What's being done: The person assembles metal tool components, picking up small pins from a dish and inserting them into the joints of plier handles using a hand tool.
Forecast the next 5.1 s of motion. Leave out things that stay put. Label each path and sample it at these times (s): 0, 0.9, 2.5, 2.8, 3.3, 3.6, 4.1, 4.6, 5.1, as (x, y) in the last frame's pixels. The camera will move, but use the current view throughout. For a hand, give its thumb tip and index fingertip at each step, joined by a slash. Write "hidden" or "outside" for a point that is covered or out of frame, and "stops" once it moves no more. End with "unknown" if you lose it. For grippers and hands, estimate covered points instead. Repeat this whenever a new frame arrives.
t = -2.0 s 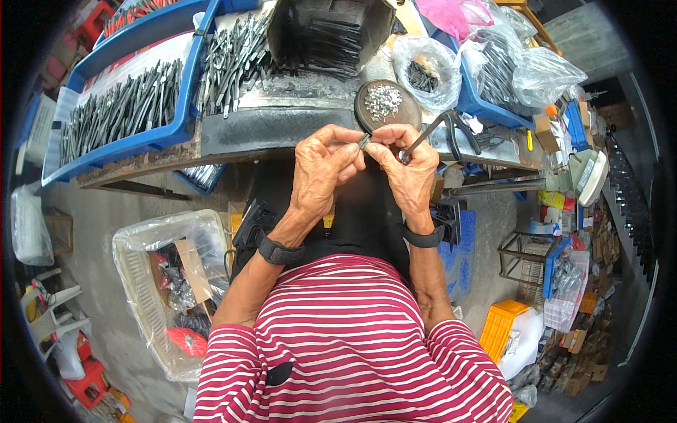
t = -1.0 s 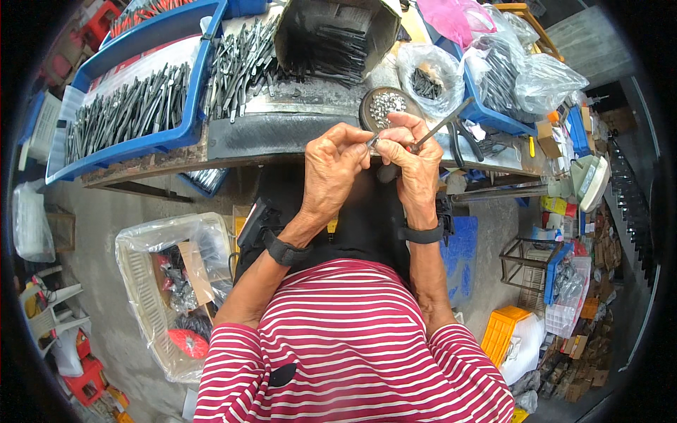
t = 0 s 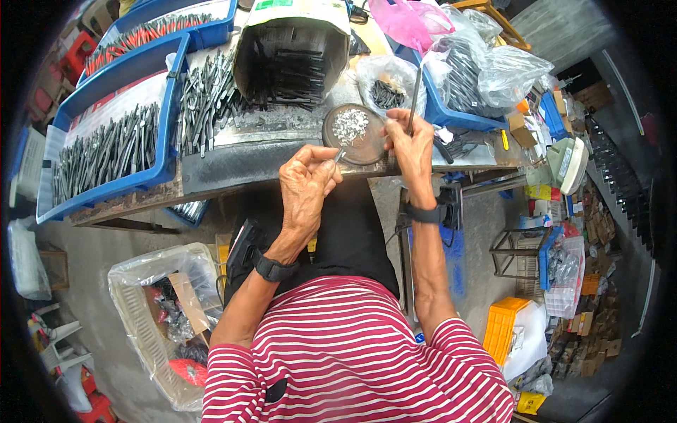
dark-handled hand tool with long metal shaft: (410, 119) (389, 89) (383, 167) (398, 164) (397, 165) (398, 164) (398, 168) (390, 159) (391, 140)
slim dark metal strip: (337, 157) (330, 160) (330, 162) (337, 169) (345, 176) (346, 176) (348, 182) (342, 176) (319, 151)
small black clip: hidden hidden (336, 157) (357, 160) (355, 168) (356, 169) (356, 176) (349, 170) (326, 142)
left hand: (334, 160)/(337, 152) (325, 164)/(329, 156) (332, 167)/(327, 154) (336, 174)/(338, 164) (341, 180)/(348, 173) (340, 181)/(347, 174) (341, 185)/(348, 184) (336, 180)/(342, 175) (315, 155)/(316, 150)
right hand: (391, 120)/(387, 116) (393, 102)/(396, 91) (348, 165)/(346, 163) (371, 151)/(364, 154) (369, 153)/(364, 158) (367, 156)/(362, 162) (365, 162)/(362, 166) (355, 156)/(356, 164) (361, 124)/(356, 129)

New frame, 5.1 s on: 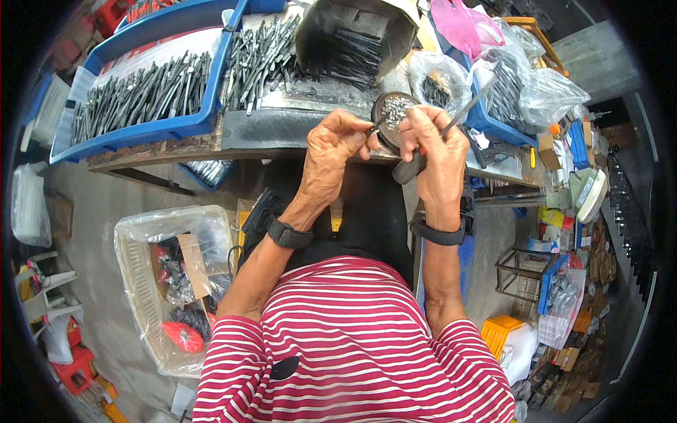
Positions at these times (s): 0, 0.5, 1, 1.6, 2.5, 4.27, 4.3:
dark-handled hand tool with long metal shaft: (443, 132) (502, 95) (555, 114) (447, 128) (426, 144) (417, 144) (416, 145)
slim dark metal strip: (371, 129) (368, 126) (367, 128) (369, 129) (389, 150) hidden hidden
left hand: (367, 133)/(369, 128) (361, 128)/(363, 125) (362, 130)/(361, 128) (366, 130)/(370, 124) (387, 152)/(394, 142) (253, 72)/(260, 47) (254, 72)/(260, 47)
right hand: (418, 111)/(412, 116) (481, 81)/(476, 66) (556, 102)/(551, 84) (428, 122)/(423, 119) (397, 143)/(399, 148) (404, 141)/(392, 151) (403, 142)/(391, 152)

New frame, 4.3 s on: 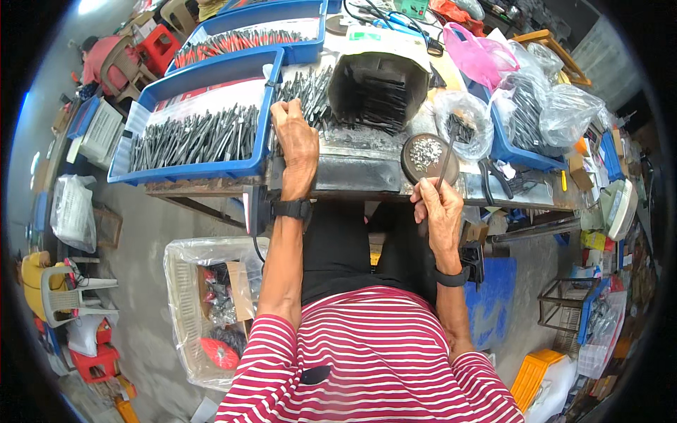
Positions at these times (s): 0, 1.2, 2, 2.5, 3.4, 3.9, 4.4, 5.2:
dark-handled hand tool with long metal shaft: (440, 182) (454, 200) (426, 173) (435, 181) (454, 172) (439, 184) stops
slim dark metal strip: hidden hidden (368, 147) (367, 149) (387, 175) (387, 195) (399, 194) (403, 193)
left hand: (296, 121)/(300, 99) (350, 112)/(348, 107) (357, 151)/(357, 145) (355, 148)/(355, 140) (375, 173)/(375, 162) (383, 176)/(380, 155) (400, 194)/(402, 184) (401, 197)/(400, 195)
right hand: (427, 181)/(419, 190) (442, 195)/(434, 204) (426, 180)/(429, 170) (432, 191)/(436, 180) (426, 176)/(425, 173) (410, 190)/(405, 184) (413, 192)/(410, 177) (412, 193)/(412, 181)

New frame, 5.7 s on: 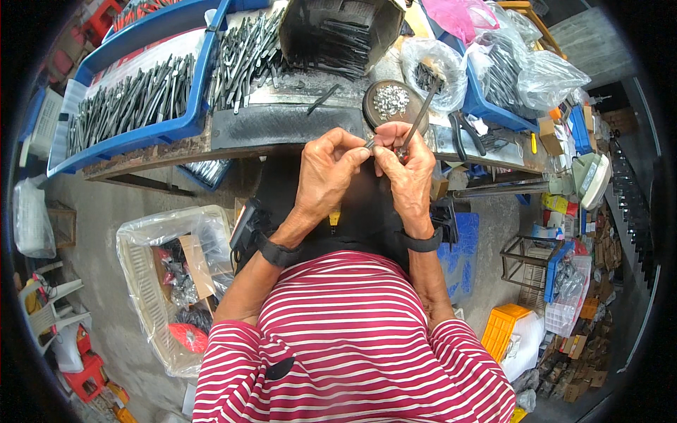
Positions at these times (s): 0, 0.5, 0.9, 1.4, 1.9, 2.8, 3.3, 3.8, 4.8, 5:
dark-handled hand tool with long metal shaft: (408, 137) (408, 138) (410, 147) (417, 147) (456, 120) (424, 68) (444, 80) (397, 140) (424, 143) (426, 144)
slim dark metal strip: (368, 145) (367, 145) (365, 143) (363, 142) (356, 147) (366, 142) (360, 138) (362, 150) (382, 150) (383, 152)
small black clip: hidden hidden hidden hidden hidden hidden hidden (369, 149) (390, 143) (391, 145)
left hand: (366, 150)/(362, 151) (367, 151)/(363, 152) (360, 146)/(358, 143) (360, 137)/(364, 144) (358, 147)/(357, 141) (362, 151)/(370, 146) (358, 142)/(362, 135) (361, 137)/(356, 126) (374, 160)/(380, 152) (375, 161)/(381, 152)
right hand: (378, 146)/(381, 132) (376, 147)/(381, 132) (385, 148)/(386, 124) (392, 148)/(392, 127) (439, 115)/(435, 106) (424, 81)/(426, 70) (432, 81)/(438, 83) (378, 151)/(375, 143) (406, 132)/(398, 135) (407, 133)/(400, 135)

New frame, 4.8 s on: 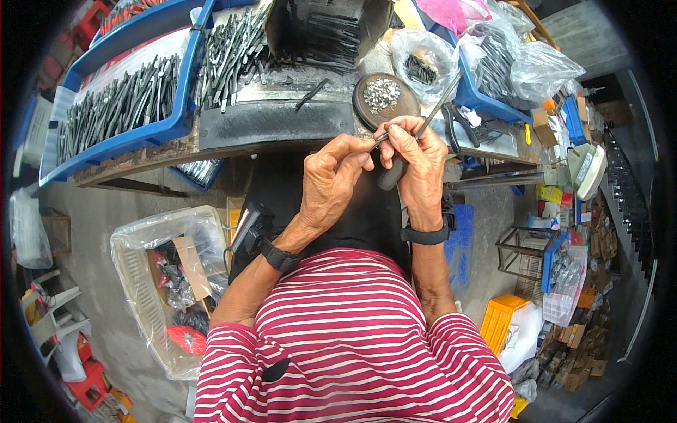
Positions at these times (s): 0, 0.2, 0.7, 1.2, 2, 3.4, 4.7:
dark-handled hand tool with long metal shaft: (417, 136) (419, 137) (420, 137) (419, 138) (418, 121) (489, 80) (437, 135)
slim dark metal strip: (373, 145) (374, 146) (374, 148) (374, 150) (362, 127) (355, 116) (359, 116)
small black clip: (382, 137) (383, 139) (383, 141) (381, 146) (370, 122) (366, 110) hidden
left hand: (365, 155)/(372, 147) (367, 156)/(373, 146) (365, 156)/(371, 150) (366, 154)/(372, 150) (360, 131)/(362, 127) (351, 121)/(348, 117) (355, 127)/(354, 117)
right hand: (398, 126)/(390, 128) (398, 127)/(391, 129) (398, 130)/(392, 127) (392, 132)/(390, 134) (384, 117)/(382, 107) (469, 69)/(467, 59) (408, 131)/(407, 121)

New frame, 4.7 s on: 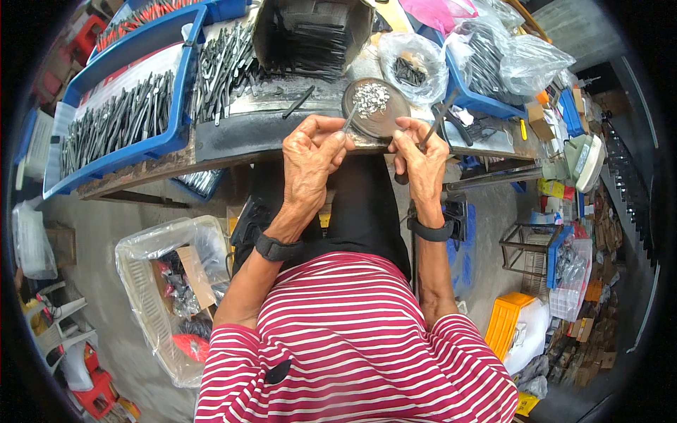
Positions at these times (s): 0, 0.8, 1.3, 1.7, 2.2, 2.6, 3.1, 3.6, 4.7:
dark-handled hand tool with long metal shaft: (427, 136) (384, 122) (379, 131) (373, 138) (401, 131) (407, 146) (406, 148) (411, 147) (408, 135)
slim dark metal strip: (348, 122) (341, 137) (342, 139) (341, 141) (351, 134) (354, 135) (355, 136) (357, 139) (355, 128)
left hand: (345, 133)/(343, 123) (337, 140)/(337, 131) (336, 142)/(336, 135) (336, 145)/(336, 138) (343, 145)/(345, 137) (346, 146)/(347, 137) (347, 148)/(352, 139) (348, 150)/(352, 142) (348, 138)/(350, 130)
right hand: (398, 134)/(398, 124) (385, 129)/(386, 113) (378, 136)/(382, 118) (381, 141)/(378, 127) (385, 131)/(389, 131) (363, 143)/(365, 135) (363, 143)/(368, 135) (365, 143)/(374, 131) (370, 121)/(375, 113)

